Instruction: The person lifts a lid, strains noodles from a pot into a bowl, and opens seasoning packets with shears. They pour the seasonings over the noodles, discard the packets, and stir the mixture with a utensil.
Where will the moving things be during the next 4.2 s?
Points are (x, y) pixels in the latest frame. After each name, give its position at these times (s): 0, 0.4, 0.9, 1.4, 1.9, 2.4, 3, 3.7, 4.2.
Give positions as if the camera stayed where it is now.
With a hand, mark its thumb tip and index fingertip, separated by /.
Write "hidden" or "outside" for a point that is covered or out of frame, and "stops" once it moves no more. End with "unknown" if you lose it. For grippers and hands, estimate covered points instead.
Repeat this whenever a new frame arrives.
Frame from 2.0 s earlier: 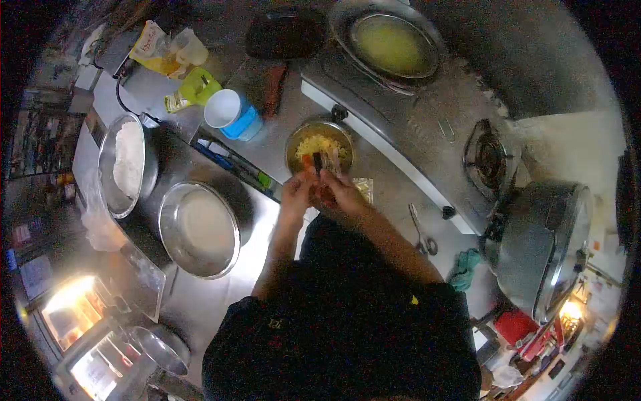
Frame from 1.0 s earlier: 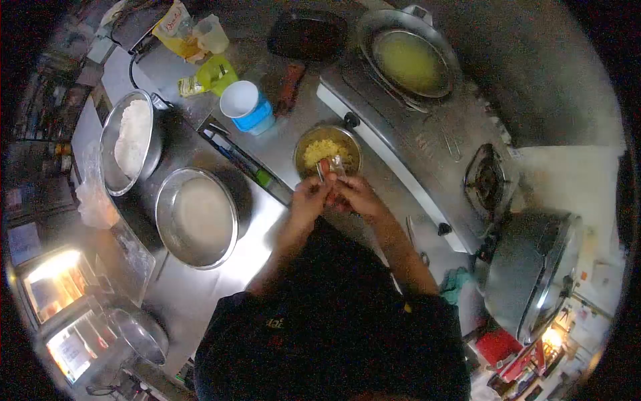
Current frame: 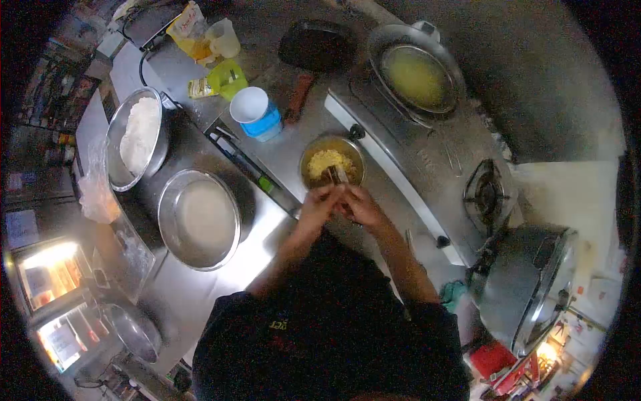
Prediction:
left hand: (341, 191)/(341, 191) (336, 187)/(344, 194) (326, 175)/(341, 176) (334, 180)/(343, 185) (339, 185)/(345, 188) (341, 181)/(346, 184) (344, 190)/(353, 188) (330, 180)/(336, 179) (335, 194)/(348, 193)
right hand: (341, 188)/(333, 195) (340, 197)/(340, 186) (337, 194)/(336, 188) (349, 188)/(339, 195) (353, 187)/(343, 199) (348, 189)/(339, 195) (349, 193)/(345, 184) (337, 202)/(331, 190) (343, 203)/(343, 190)

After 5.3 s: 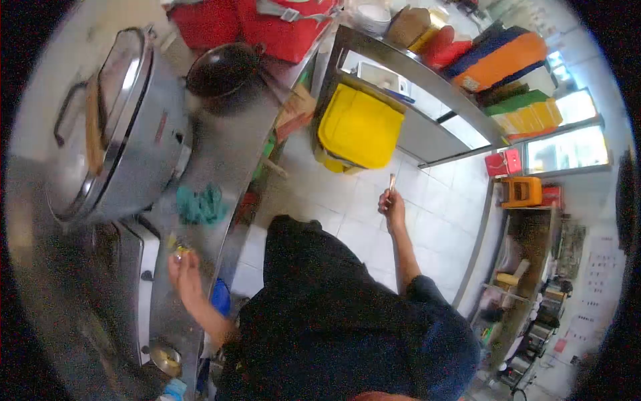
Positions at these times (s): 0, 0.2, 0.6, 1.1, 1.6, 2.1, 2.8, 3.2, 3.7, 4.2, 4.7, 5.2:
orange and clear sauce sachet: (392, 184) (394, 168) (376, 149) hidden hidden hidden hidden hidden hidden hidden hidden hidden
silver and yellow foil seasoning packet: (180, 251) (262, 180) (323, 90) (365, 114) (328, 207) (219, 368) (171, 308) (412, 151) (481, 114) (461, 93) (396, 107) (355, 108)
black-handled kitchen shears: (191, 280) (191, 280) (191, 280) (191, 280) (191, 280) (197, 278) (261, 235) (439, 188) (473, 163) (458, 133) (394, 131) (387, 155)
left hand: (183, 255)/(179, 251) (259, 186)/(260, 183) (320, 101)/(320, 104) (370, 126)/(361, 127) (349, 268)/(328, 259) (218, 361)/(219, 354) (179, 302)/(176, 296) (413, 154)/(410, 144) (482, 128)/(479, 122) (464, 108)/(462, 103) (393, 100)/(394, 102) (346, 100)/(351, 104)
right hand: (394, 189)/(388, 195) (399, 173)/(396, 181) (379, 151)/(373, 157) (380, 116)/(373, 118) (319, 202)/(314, 203) (193, 289)/(180, 286) (259, 263)/(247, 246) (454, 230)/(454, 192) (490, 179)/(491, 163) (470, 129)/(470, 122) (400, 125)/(399, 125) (388, 146)/(395, 141)

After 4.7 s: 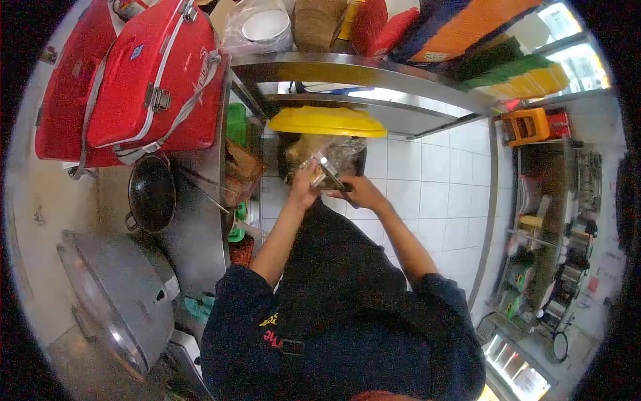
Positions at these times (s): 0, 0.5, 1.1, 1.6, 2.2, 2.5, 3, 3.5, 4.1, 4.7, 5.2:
silver and yellow foil seasoning packet: (319, 174) (280, 187) (245, 388) outside outside outside outside outside (216, 393) (350, 287) (344, 208)
black-handled kitchen shears: (338, 182) (345, 191) (243, 327) (223, 347) stops
left hand: (315, 160)/(320, 158) (268, 177)/(275, 177) (241, 393)/(243, 388) outside outside outside outside outside (214, 394)/(214, 390) (309, 319)/(308, 310) (228, 203)/(203, 215)
right hand: (331, 195)/(336, 184) (341, 192)/(348, 177) (248, 336)/(231, 333) (223, 358)/(219, 356) outside outside outside outside outside/(220, 395) (347, 292)/(346, 289) (345, 213)/(346, 205)

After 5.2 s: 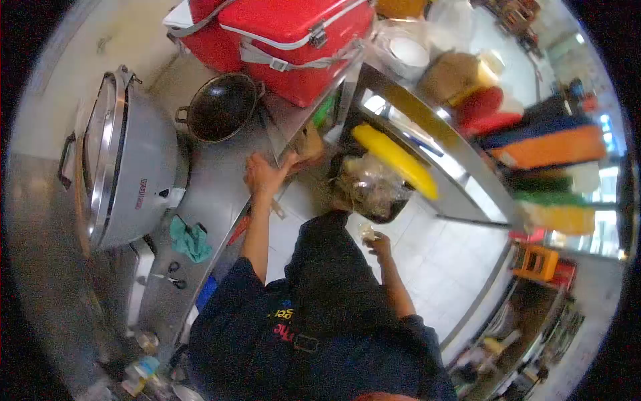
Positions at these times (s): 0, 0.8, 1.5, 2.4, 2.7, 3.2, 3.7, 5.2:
small steel bowl of noodles: (146, 342) (146, 342) (146, 342) (151, 344) (141, 350) (141, 341) (166, 321) (199, 213)
black-handled metal tongs: (270, 133) (355, 270) (216, 356) (142, 347) (131, 351) (124, 345) (150, 353) (198, 232)
left hand: (292, 160)/(261, 155) (341, 278)/(338, 263) (218, 380)/(216, 377) (162, 353)/(161, 355) (152, 358)/(151, 361) (149, 351)/(150, 353) (164, 331)/(164, 329) (187, 235)/(186, 239)
right hand: (366, 238)/(369, 232) (371, 244)/(361, 235) (239, 341)/(233, 328) (147, 333)/(144, 324) (138, 339)/(137, 328) (138, 335)/(140, 329) (175, 338)/(184, 333) (259, 205)/(271, 196)

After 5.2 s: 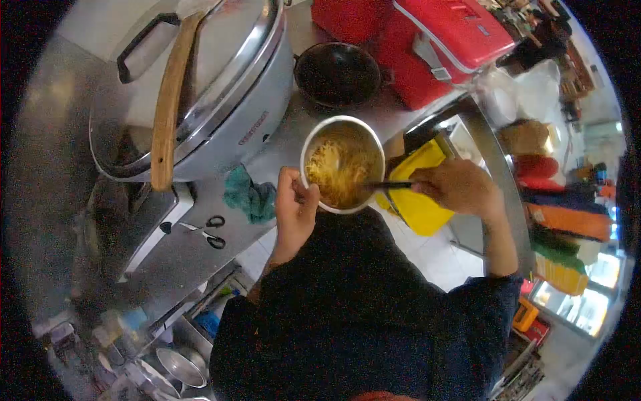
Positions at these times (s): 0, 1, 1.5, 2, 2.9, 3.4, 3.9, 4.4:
small steel bowl of noodles: (343, 164) (474, 271) (461, 393) (491, 387) (556, 336) (585, 278) (598, 217) (598, 157)
black-handled metal tongs: (386, 185) (461, 273) (440, 394) (475, 393) (548, 340) (578, 281) (590, 220) (593, 164)
left hand: (316, 183)/(304, 187) (415, 242)/(414, 236) (453, 361)/(454, 358) (484, 365)/(486, 362) (547, 324)/(547, 323) (573, 270)/(573, 271) (586, 212)/(586, 212) (587, 156)/(587, 155)
right hand: (424, 181)/(426, 176) (467, 299)/(465, 300) outside outside (548, 346)/(546, 347) (579, 288)/(578, 288) (594, 222)/(593, 221) (596, 167)/(595, 167)

